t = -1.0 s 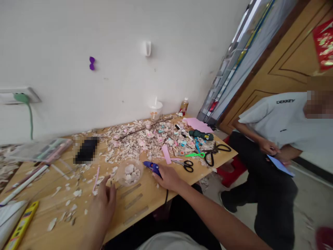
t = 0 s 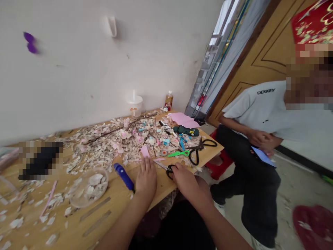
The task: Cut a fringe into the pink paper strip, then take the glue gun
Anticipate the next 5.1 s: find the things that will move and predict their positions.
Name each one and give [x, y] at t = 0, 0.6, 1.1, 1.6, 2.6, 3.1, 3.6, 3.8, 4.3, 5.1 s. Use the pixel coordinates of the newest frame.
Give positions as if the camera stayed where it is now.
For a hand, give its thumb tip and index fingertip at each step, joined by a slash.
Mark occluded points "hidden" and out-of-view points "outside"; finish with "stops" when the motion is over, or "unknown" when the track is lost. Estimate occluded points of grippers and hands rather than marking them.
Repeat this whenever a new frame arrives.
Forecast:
small black-handled scissors: [167, 169] [169, 167] [217, 167] [239, 200] [186, 218] [188, 218] [192, 218] [190, 215] [193, 217] [192, 217]
wide pink paper strip: [146, 153] [150, 161] [153, 168] [166, 174] [164, 196] [170, 196] stops
thin pink paper scrap: [159, 160] [161, 174] [206, 153] hidden hidden hidden hidden hidden hidden hidden
left hand: [150, 171]/[154, 159] [150, 174]/[156, 169] [149, 181]/[155, 173] [160, 179]/[166, 172] [163, 193]/[168, 182] [167, 197]/[176, 188] [168, 198]/[177, 187] [169, 198]/[176, 186] stops
right hand: [170, 174]/[171, 171] [168, 170]/[169, 167] [209, 161]/[214, 160] [228, 194]/[230, 201] [179, 222]/[190, 231] [183, 223]/[195, 235] [184, 220]/[197, 233] [184, 215]/[190, 230] [186, 218]/[197, 231] [185, 218]/[197, 232]

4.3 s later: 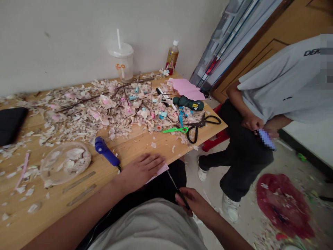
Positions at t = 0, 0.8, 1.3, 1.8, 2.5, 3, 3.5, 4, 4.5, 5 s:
small black-handled scissors: [179, 192] [178, 191] [177, 192] [176, 191] [174, 194] [172, 195] [173, 196] [170, 197] [171, 202] [169, 199]
left hand: [156, 173]/[166, 164] [156, 173]/[167, 165] [158, 175]/[168, 164] [158, 184]/[168, 162] [159, 191]/[169, 163] stops
right hand: [172, 194]/[181, 203] [171, 193]/[180, 203] [170, 195]/[180, 204] [170, 199]/[179, 205] [168, 197]/[176, 207] [164, 198]/[173, 208] [164, 199]/[173, 210] [162, 200]/[172, 211] [164, 207]/[175, 215] [161, 205]/[172, 211]

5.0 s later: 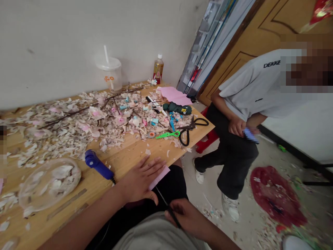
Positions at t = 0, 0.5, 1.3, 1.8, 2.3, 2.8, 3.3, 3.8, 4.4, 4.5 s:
left hand: [160, 199]/[167, 166] [160, 199]/[167, 166] [156, 176]/[168, 165] [156, 172]/[167, 166] [161, 175]/[171, 168] [165, 172]/[175, 164] [165, 174]/[175, 167] stops
right hand: [162, 215]/[174, 220] [165, 218]/[176, 224] [160, 221]/[174, 225] [160, 223]/[174, 227] [159, 218]/[173, 224] [160, 217]/[174, 224] [161, 213]/[175, 223] [161, 211]/[175, 223] [159, 214]/[172, 224] [160, 216]/[171, 226]

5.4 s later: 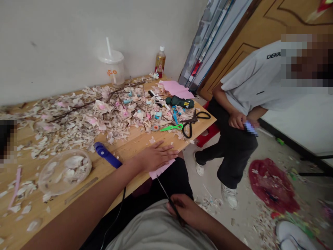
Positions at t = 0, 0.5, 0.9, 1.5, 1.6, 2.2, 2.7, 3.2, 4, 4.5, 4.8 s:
small black-handled scissors: [170, 199] [169, 200] [166, 203] [167, 200] [167, 199] [167, 201] [173, 201] [169, 198] [170, 197] [171, 202] [185, 185]
right hand: [162, 207]/[174, 212] [159, 204]/[174, 212] [161, 214]/[173, 217] [162, 207]/[174, 212] [161, 207]/[174, 211] [160, 206]/[174, 215] [170, 212]/[180, 216] [161, 203]/[172, 211] [162, 201]/[173, 211] [166, 214]/[176, 215] [177, 187]/[185, 196]

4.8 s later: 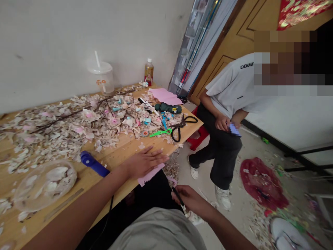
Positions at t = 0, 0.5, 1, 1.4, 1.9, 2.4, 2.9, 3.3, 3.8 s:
small black-handled scissors: [174, 190] [172, 183] [173, 184] [173, 184] [173, 186] [177, 183] [177, 182] [177, 184] [184, 163]
left hand: [156, 167]/[168, 160] [158, 166]/[167, 157] [156, 168]/[161, 165] [156, 168]/[162, 165] [156, 168]/[162, 165] [157, 169]/[163, 165] [157, 169]/[164, 163] [157, 168]/[165, 163] [155, 166]/[152, 164]
right hand: [167, 193]/[174, 202] [166, 186]/[174, 195] [168, 187]/[178, 196] [167, 189]/[178, 197] [167, 190]/[176, 199] [171, 187]/[179, 194] [171, 186]/[179, 194] [171, 188]/[178, 195] [185, 168]/[180, 165]

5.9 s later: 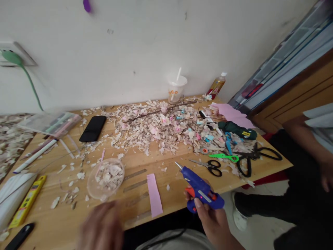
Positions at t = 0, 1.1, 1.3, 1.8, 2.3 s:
blue hot glue gun: [200, 189] [196, 185] [197, 186] [203, 186] [208, 186]
wide pink paper strip: [155, 194] [167, 182] [169, 178] [167, 179] [170, 183]
right hand: [193, 196]/[190, 187] [186, 189]/[186, 189] [187, 190]/[187, 190] [193, 189]/[190, 187] [197, 189]/[194, 190]

